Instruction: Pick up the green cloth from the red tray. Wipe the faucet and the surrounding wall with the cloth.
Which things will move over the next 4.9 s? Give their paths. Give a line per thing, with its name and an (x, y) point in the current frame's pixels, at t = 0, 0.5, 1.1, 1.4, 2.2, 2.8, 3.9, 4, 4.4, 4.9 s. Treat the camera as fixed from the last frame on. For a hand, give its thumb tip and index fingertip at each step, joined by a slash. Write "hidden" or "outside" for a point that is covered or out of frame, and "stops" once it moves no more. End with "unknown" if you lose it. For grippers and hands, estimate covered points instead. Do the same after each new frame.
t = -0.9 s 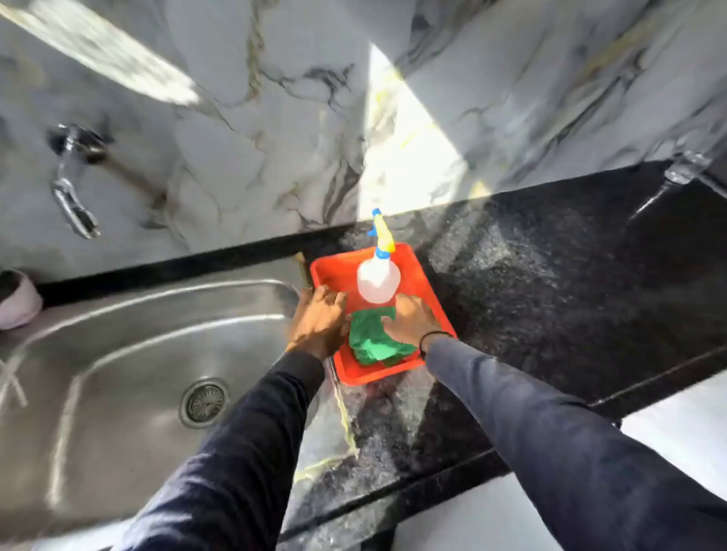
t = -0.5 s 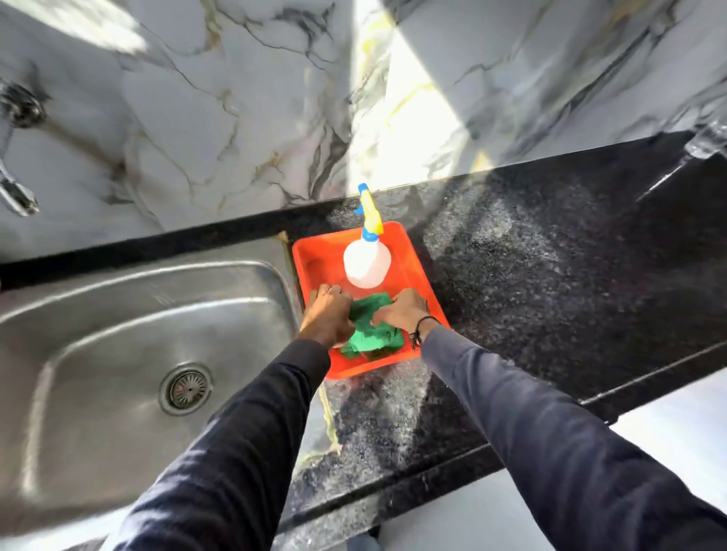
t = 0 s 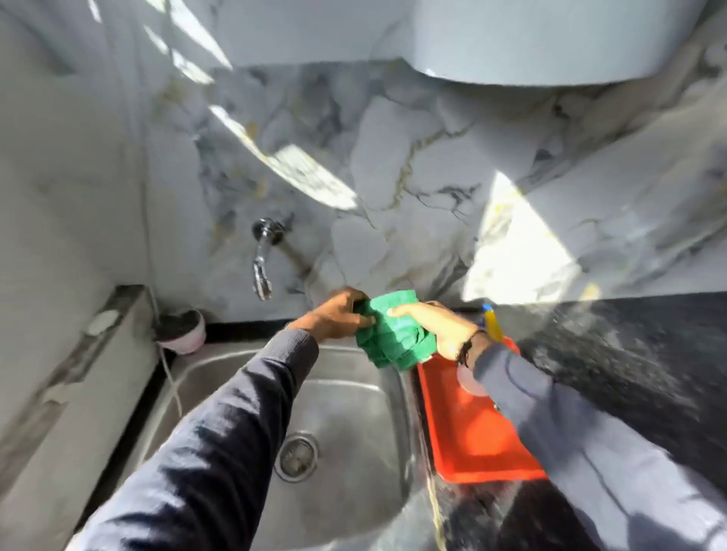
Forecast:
green cloth: (394, 331) (282, 251) (252, 238) (253, 239) (251, 233) (250, 239) (247, 208) (244, 208) (254, 213) (275, 232)
left hand: (365, 322)/(360, 318) (224, 198)/(247, 170) (236, 181)/(252, 151) stops
right hand: (389, 317)/(386, 321) (284, 236)/(287, 246) (245, 230)/(257, 242) (240, 231)/(253, 239) (249, 220)/(238, 230) (237, 241)/(265, 244) (237, 222)/(284, 182) (236, 221)/(280, 190) (255, 220)/(272, 216) (277, 227)/(284, 234)

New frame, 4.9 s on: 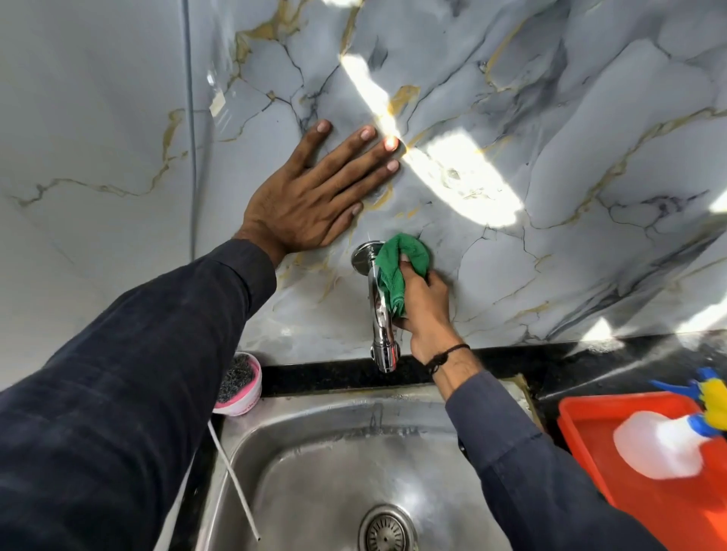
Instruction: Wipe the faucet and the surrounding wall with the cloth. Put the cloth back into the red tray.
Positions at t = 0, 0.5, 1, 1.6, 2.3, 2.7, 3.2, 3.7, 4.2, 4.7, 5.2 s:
green cloth: (400, 267) (370, 291) (365, 291) (351, 249) (381, 262) (373, 282) (382, 331) (455, 392) (606, 483) (716, 550) outside
left hand: (356, 196)/(387, 146) (353, 195)/(383, 147) (354, 197)/(384, 150) (357, 194)/(389, 146) (357, 196)/(389, 148) (356, 194)/(388, 146) (354, 193)/(388, 143) (461, 316)/(416, 310) (565, 468)/(574, 454) outside/(652, 519) outside/(664, 514)
right hand: (398, 258)/(397, 264) (383, 279)/(342, 274) (383, 276)/(343, 277) (360, 254)/(350, 234) (354, 261)/(371, 271) (351, 298)/(376, 299) (357, 353)/(387, 324) (441, 438)/(462, 403) (653, 496)/(612, 444) outside/(723, 516) outside

